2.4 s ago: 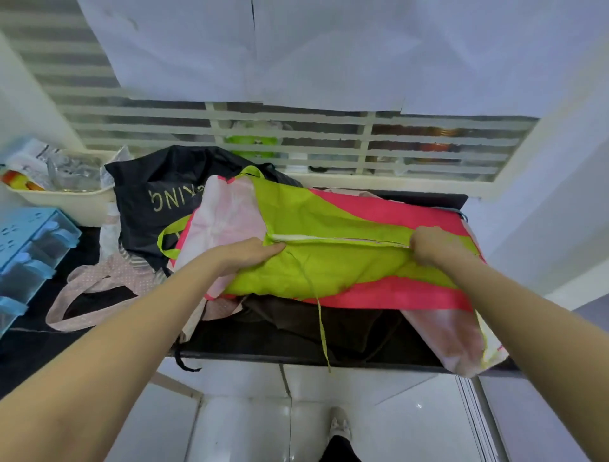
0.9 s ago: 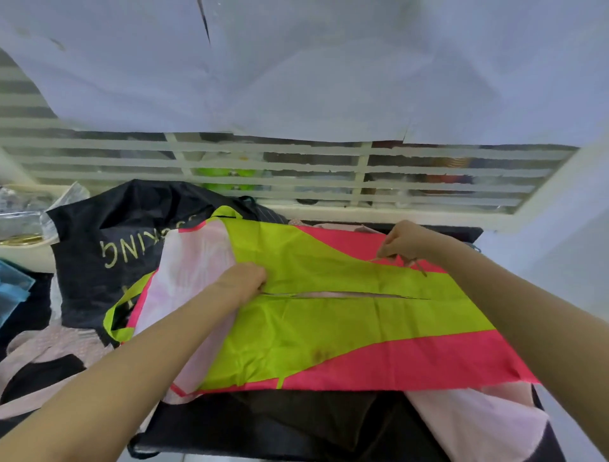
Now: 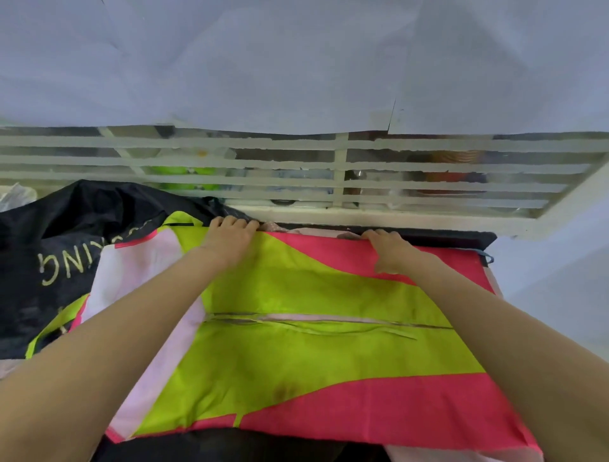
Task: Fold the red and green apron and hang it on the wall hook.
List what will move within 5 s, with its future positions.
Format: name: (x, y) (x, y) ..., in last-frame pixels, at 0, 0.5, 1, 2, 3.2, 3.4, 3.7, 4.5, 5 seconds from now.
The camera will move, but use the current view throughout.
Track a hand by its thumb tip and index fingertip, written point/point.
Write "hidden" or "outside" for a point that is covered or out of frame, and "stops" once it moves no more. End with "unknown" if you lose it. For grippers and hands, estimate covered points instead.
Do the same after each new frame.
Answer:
red and green apron: (304, 329) (311, 333) (297, 384) (306, 375) (348, 368) (335, 368) (313, 372) (222, 299) (221, 307)
left hand: (244, 239)/(255, 214) (231, 224)/(234, 218) (221, 377)/(222, 354) (341, 330)/(341, 307) (205, 336)/(200, 340) (190, 331)/(188, 327) (130, 355)/(130, 353) (50, 205)/(49, 210) (111, 255)/(122, 240)
right hand: (378, 262)/(364, 235) (415, 242)/(406, 238) (454, 384)/(460, 379) (474, 369)/(457, 335) (382, 326)/(380, 317) (280, 317)/(274, 309) (230, 325)/(231, 326) (183, 227)/(202, 215) (192, 224)/(187, 222)

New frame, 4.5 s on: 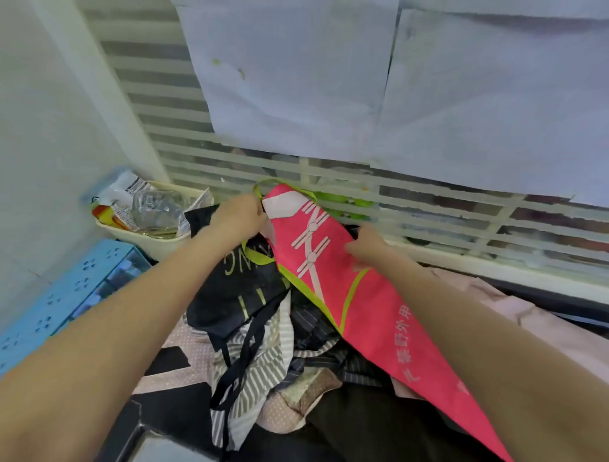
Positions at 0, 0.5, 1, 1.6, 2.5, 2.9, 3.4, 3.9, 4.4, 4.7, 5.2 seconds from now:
red and green apron: (381, 319) (379, 326) (365, 326) (376, 330) (393, 348) (396, 350) (390, 345) (383, 341) (388, 346) stops
left hand: (263, 211)/(256, 214) (298, 260)/(301, 250) (262, 221)/(234, 201) (403, 421)/(418, 379) outside/(470, 453) outside outside outside outside outside outside
right hand: (347, 247)/(356, 240) (348, 246)/(343, 243) (370, 315)/(379, 287) (499, 360)/(500, 343) outside/(534, 441) (546, 449)/(541, 454) (526, 436)/(540, 450) (493, 430)/(478, 424) (489, 455)/(476, 431) (487, 442)/(475, 425) (483, 444)/(477, 441)

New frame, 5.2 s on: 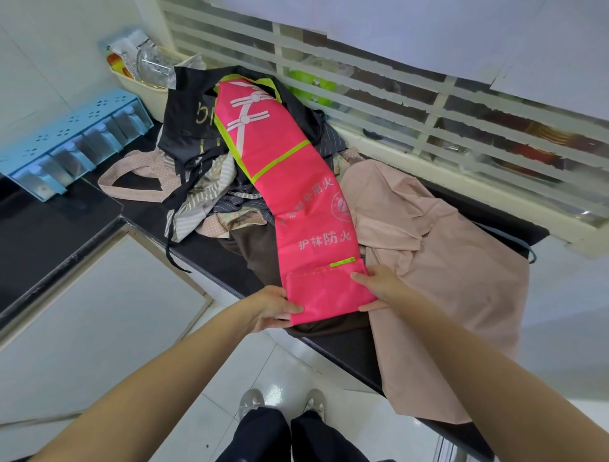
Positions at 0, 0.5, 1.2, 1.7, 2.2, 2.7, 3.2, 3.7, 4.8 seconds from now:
red and green apron: (295, 191) (295, 193) (295, 195) (291, 185) (300, 199) (300, 200) (296, 192) (302, 204) (327, 196)
left hand: (305, 312)/(306, 305) (310, 300)/(296, 280) (288, 315)/(304, 278) (290, 303)/(293, 276) (276, 279)/(268, 284) (288, 304)/(301, 264) (292, 245)/(295, 247) (273, 187)/(271, 192) (310, 132)/(311, 132)
right hand: (350, 274)/(352, 278) (353, 280)/(364, 290) (369, 301)/(332, 268) (345, 271)/(343, 264) (337, 268)/(344, 279) (319, 302)/(338, 287) (348, 293)/(333, 269) (359, 265)/(348, 280) (356, 258)/(350, 272)

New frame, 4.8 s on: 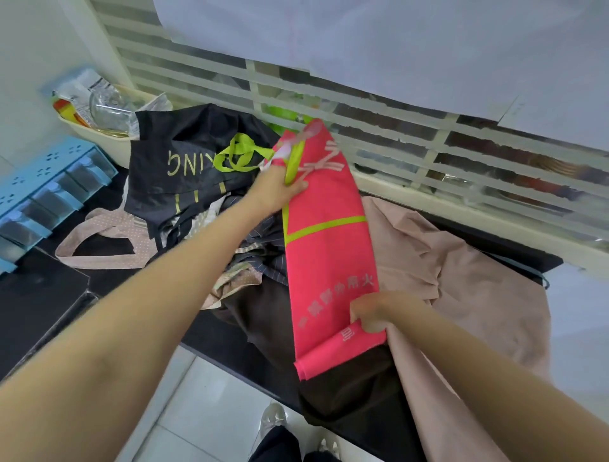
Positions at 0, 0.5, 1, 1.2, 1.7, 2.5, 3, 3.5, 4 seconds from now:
red and green apron: (328, 250) (301, 228) (315, 240) (325, 250) (325, 258) (329, 259) (327, 266) (327, 263) (336, 292)
left hand: (303, 182)/(302, 179) (264, 197)/(262, 176) (294, 322)/(282, 306) (282, 318)/(278, 319) (307, 345)/(299, 303) (271, 301)/(275, 313) (285, 318)/(280, 276) (293, 323)/(300, 304) (290, 328)/(279, 340)
right hand: (369, 316)/(363, 333) (336, 315)/(334, 324) (325, 316)/(326, 305) (321, 317)/(330, 302) (337, 305)/(350, 310) (338, 315)/(343, 308) (352, 339)/(363, 307) (329, 325)/(335, 306) (347, 324)/(370, 311)

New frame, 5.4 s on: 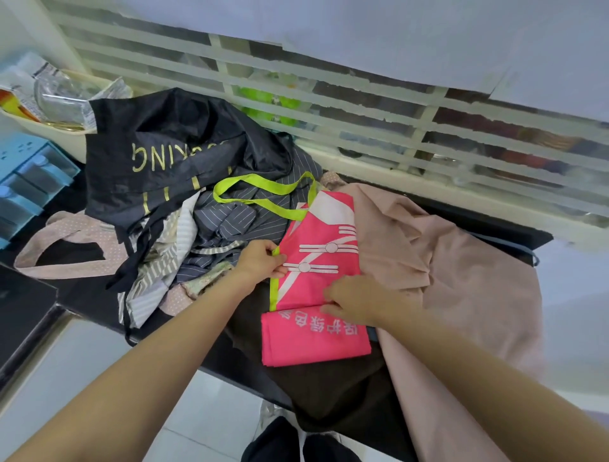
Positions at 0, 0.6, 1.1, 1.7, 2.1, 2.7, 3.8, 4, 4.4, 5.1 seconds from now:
red and green apron: (317, 284) (310, 288) (313, 288) (320, 294) (325, 293) (315, 301) (317, 334) (318, 328) (319, 323) (309, 322)
left hand: (283, 256)/(282, 256) (275, 304)/(277, 301) (298, 340)/(294, 311) (273, 307)/(276, 317) (295, 332)/(292, 291) (302, 316)/(304, 306) (301, 288)/(290, 292) (302, 283)/(293, 282) (295, 282)/(289, 263) (296, 309)/(301, 312)
right hand: (324, 306)/(334, 299) (332, 306)/(341, 315) (330, 328)/(338, 313) (329, 312)/(336, 294) (332, 291)/(355, 277) (335, 323)/(330, 292) (329, 264)/(322, 259) (339, 255)/(331, 249) (346, 269)/(331, 251) (337, 360)/(319, 315)

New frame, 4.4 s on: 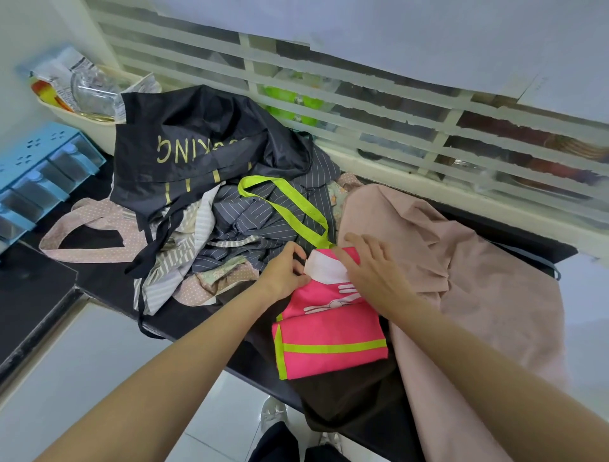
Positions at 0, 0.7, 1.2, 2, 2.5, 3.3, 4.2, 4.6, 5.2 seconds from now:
red and green apron: (330, 322) (320, 321) (325, 302) (327, 326) (329, 316) (286, 92) (317, 103) (346, 69) (387, 96)
left hand: (307, 280)/(302, 261) (308, 307)/(312, 310) (303, 302)/(289, 303) (314, 313)/(307, 293) (323, 303)/(324, 287) (273, 95)/(273, 101) (302, 90)/(331, 101) (320, 57)/(339, 47) (349, 43)/(383, 25)
right hand: (360, 270)/(346, 250) (347, 360)/(331, 314) (348, 282)/(358, 287) (311, 267)/(315, 255) (249, 98)/(247, 143) (416, 83)/(374, 117) unknown

